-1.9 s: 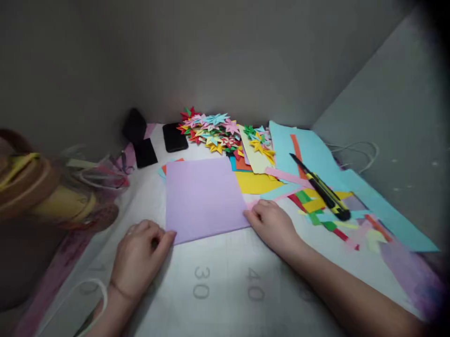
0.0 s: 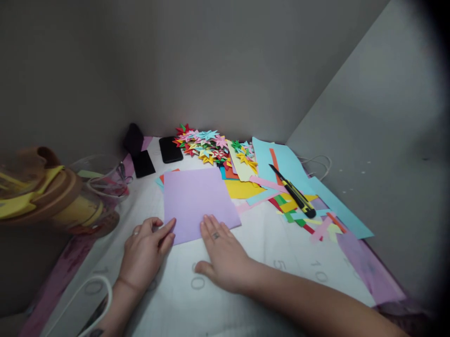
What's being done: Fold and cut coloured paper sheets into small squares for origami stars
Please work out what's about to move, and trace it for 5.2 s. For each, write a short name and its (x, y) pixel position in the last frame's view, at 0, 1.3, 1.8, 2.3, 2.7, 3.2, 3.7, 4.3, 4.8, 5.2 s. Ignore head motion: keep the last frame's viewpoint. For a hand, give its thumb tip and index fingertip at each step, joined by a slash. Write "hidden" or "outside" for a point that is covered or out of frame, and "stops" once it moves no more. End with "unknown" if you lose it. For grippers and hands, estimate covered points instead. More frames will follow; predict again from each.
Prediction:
purple paper sheet: (198, 203) (198, 203) (198, 203) (198, 203) (198, 203) (198, 206) (198, 209) (198, 203) (229, 173) (210, 188)
long pink paper strip: (261, 198) (266, 192) (285, 183) (305, 173) stops
left hand: (169, 234)/(174, 222) (181, 268)/(173, 238) (180, 268)/(174, 238) (182, 268)/(177, 239) (206, 274)/(204, 239) (192, 276)/(188, 243) (176, 266)/(169, 256) (185, 244)/(186, 220) (194, 243)/(183, 213) (203, 205)/(193, 193)
right hand: (192, 266)/(201, 223) (247, 215)/(246, 202) unknown

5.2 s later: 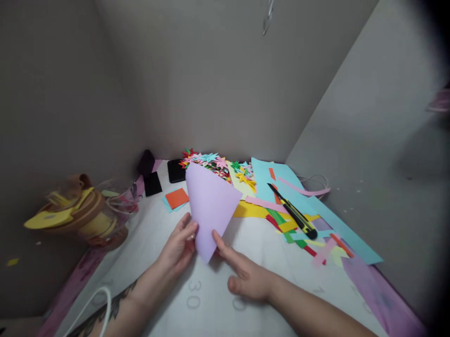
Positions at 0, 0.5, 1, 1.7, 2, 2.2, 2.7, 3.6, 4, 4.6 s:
purple paper sheet: (210, 206) (203, 220) (203, 224) (204, 234) (204, 231) (204, 229) (204, 221) (199, 216) (202, 221) (202, 217)
left hand: (200, 221)/(194, 210) (188, 225)/(176, 200) (201, 270)/(205, 237) (175, 270)/(187, 254) (174, 266)/(186, 251) (174, 264)/(190, 250) (178, 259)/(186, 253) (176, 243)/(176, 250) (177, 236)/(167, 253) (179, 232)/(169, 242)
right hand: (217, 287)/(212, 232) (238, 236)/(238, 213) (234, 251)/(219, 244) (238, 250)/(224, 235) (239, 249)/(225, 233) (238, 248)/(224, 233) (233, 246)/(228, 246) (229, 229)/(227, 234) (228, 224)/(236, 234) (232, 222)/(238, 228)

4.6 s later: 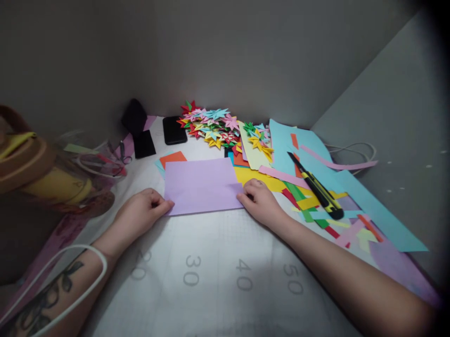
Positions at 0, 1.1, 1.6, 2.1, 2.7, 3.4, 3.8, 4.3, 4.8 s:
left hand: (173, 203)/(162, 213) (173, 204)/(162, 211) (171, 206)/(162, 212) (172, 206)/(161, 214) (171, 209)/(160, 214) (169, 206)/(174, 199) (181, 221)/(206, 214) (181, 219)/(204, 213) (187, 223)/(205, 210)
right hand: (238, 194)/(246, 201) (238, 193)/(241, 197) (237, 194)/(242, 198) (237, 193)/(242, 199) (237, 194)/(242, 198) (237, 193)/(241, 197) (238, 193)/(238, 185) (231, 218)/(211, 211) (225, 229)/(209, 212)

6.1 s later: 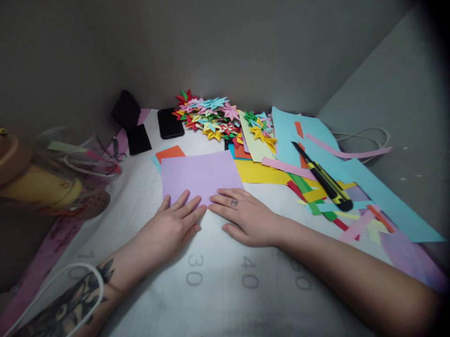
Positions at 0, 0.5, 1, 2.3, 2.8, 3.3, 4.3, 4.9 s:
purple paper sheet: (201, 179) (200, 180) (201, 180) (200, 181) (200, 181) (198, 184) (202, 184) (202, 188)
left hand: (196, 225)/(205, 209) (195, 224)/(205, 211) (194, 224)/(204, 213) (195, 217)/(190, 191) (193, 221)/(179, 189) (189, 222)/(180, 195) unknown
right hand: (225, 226)/(208, 208) (225, 226)/(211, 212) (232, 222)/(228, 214) (215, 223)/(213, 191) (230, 198)/(244, 171) (218, 209)/(220, 181) (236, 218)/(229, 191) (236, 217)/(230, 190)

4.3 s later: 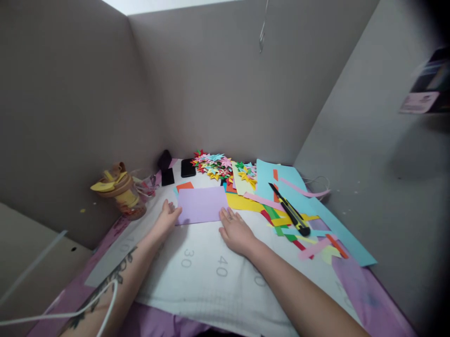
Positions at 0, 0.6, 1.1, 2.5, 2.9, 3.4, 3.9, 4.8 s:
purple paper sheet: (202, 205) (202, 207) (201, 207) (204, 217) (199, 194) (199, 208) (200, 214) (200, 211)
right hand: (221, 229)/(220, 213) (221, 229)/(221, 212) (221, 229)/(221, 212) (230, 221)/(218, 215) (234, 212)/(225, 211) (217, 221)/(207, 214) (224, 226)/(213, 222) (225, 213)/(232, 222)

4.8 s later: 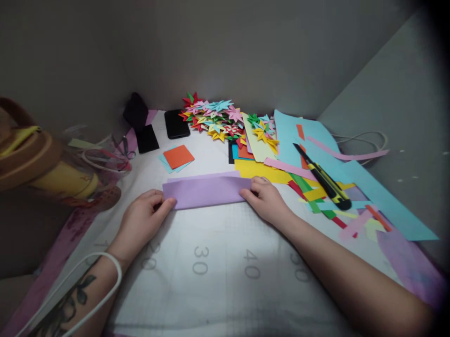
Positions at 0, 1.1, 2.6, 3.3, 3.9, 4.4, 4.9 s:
left hand: (174, 200)/(164, 214) (171, 203)/(167, 209) (169, 204)/(171, 195) (182, 212)/(206, 208) (189, 225)/(201, 211) (179, 228)/(177, 226) (199, 217)/(197, 191)
right hand: (241, 189)/(252, 201) (243, 189)/(244, 196) (243, 192)/(242, 185) (229, 206)/(210, 207) (226, 218)/(211, 206) (237, 212)/(244, 205) (219, 208)/(219, 184)

